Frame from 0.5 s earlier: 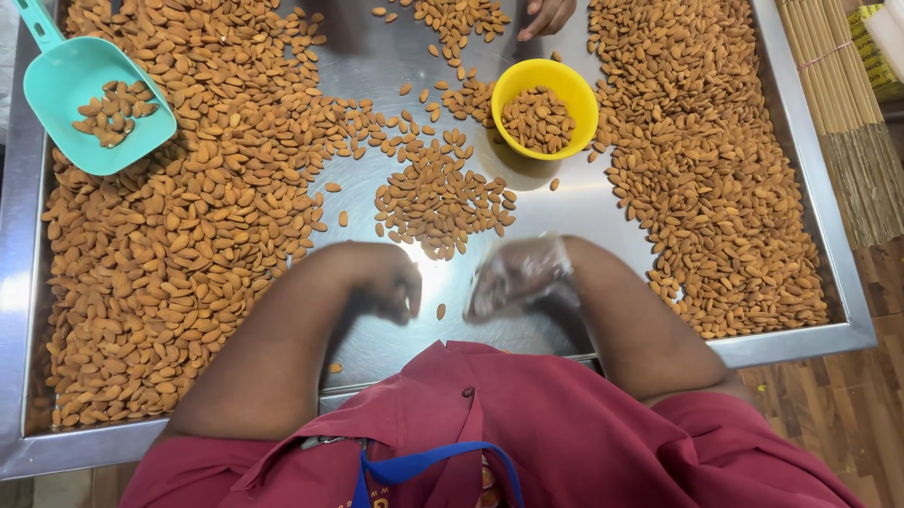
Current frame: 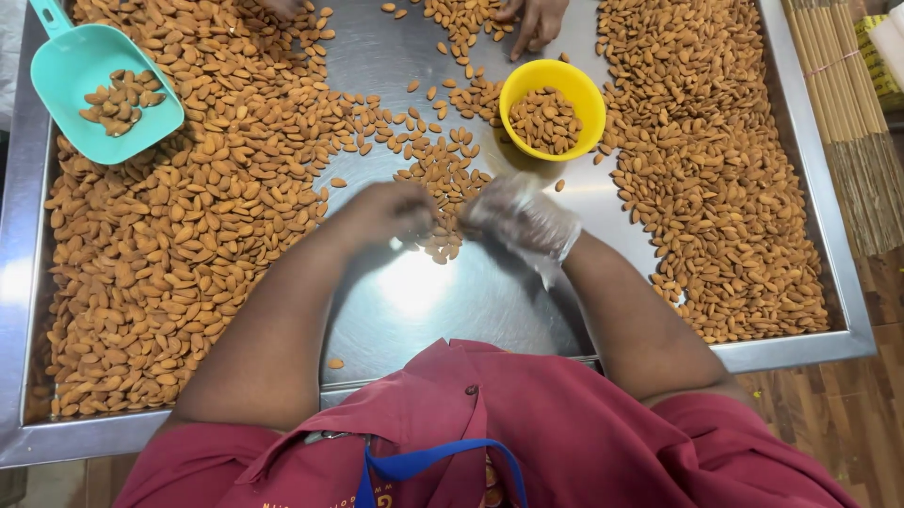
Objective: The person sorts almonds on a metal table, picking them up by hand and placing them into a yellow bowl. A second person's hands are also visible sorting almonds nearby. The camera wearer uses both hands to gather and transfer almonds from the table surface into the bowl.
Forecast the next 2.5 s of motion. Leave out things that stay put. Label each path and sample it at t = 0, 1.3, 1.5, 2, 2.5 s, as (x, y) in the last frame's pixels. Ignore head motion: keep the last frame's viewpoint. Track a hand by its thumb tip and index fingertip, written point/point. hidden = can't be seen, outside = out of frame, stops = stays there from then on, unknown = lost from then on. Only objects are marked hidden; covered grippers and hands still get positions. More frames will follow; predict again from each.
left hand: (426, 219)/(433, 210) (382, 188)/(385, 181) stops
right hand: (523, 285)/(474, 218) (483, 194)/(484, 189) (490, 175)/(487, 166) (502, 161)/(490, 141) (507, 155)/(500, 142)

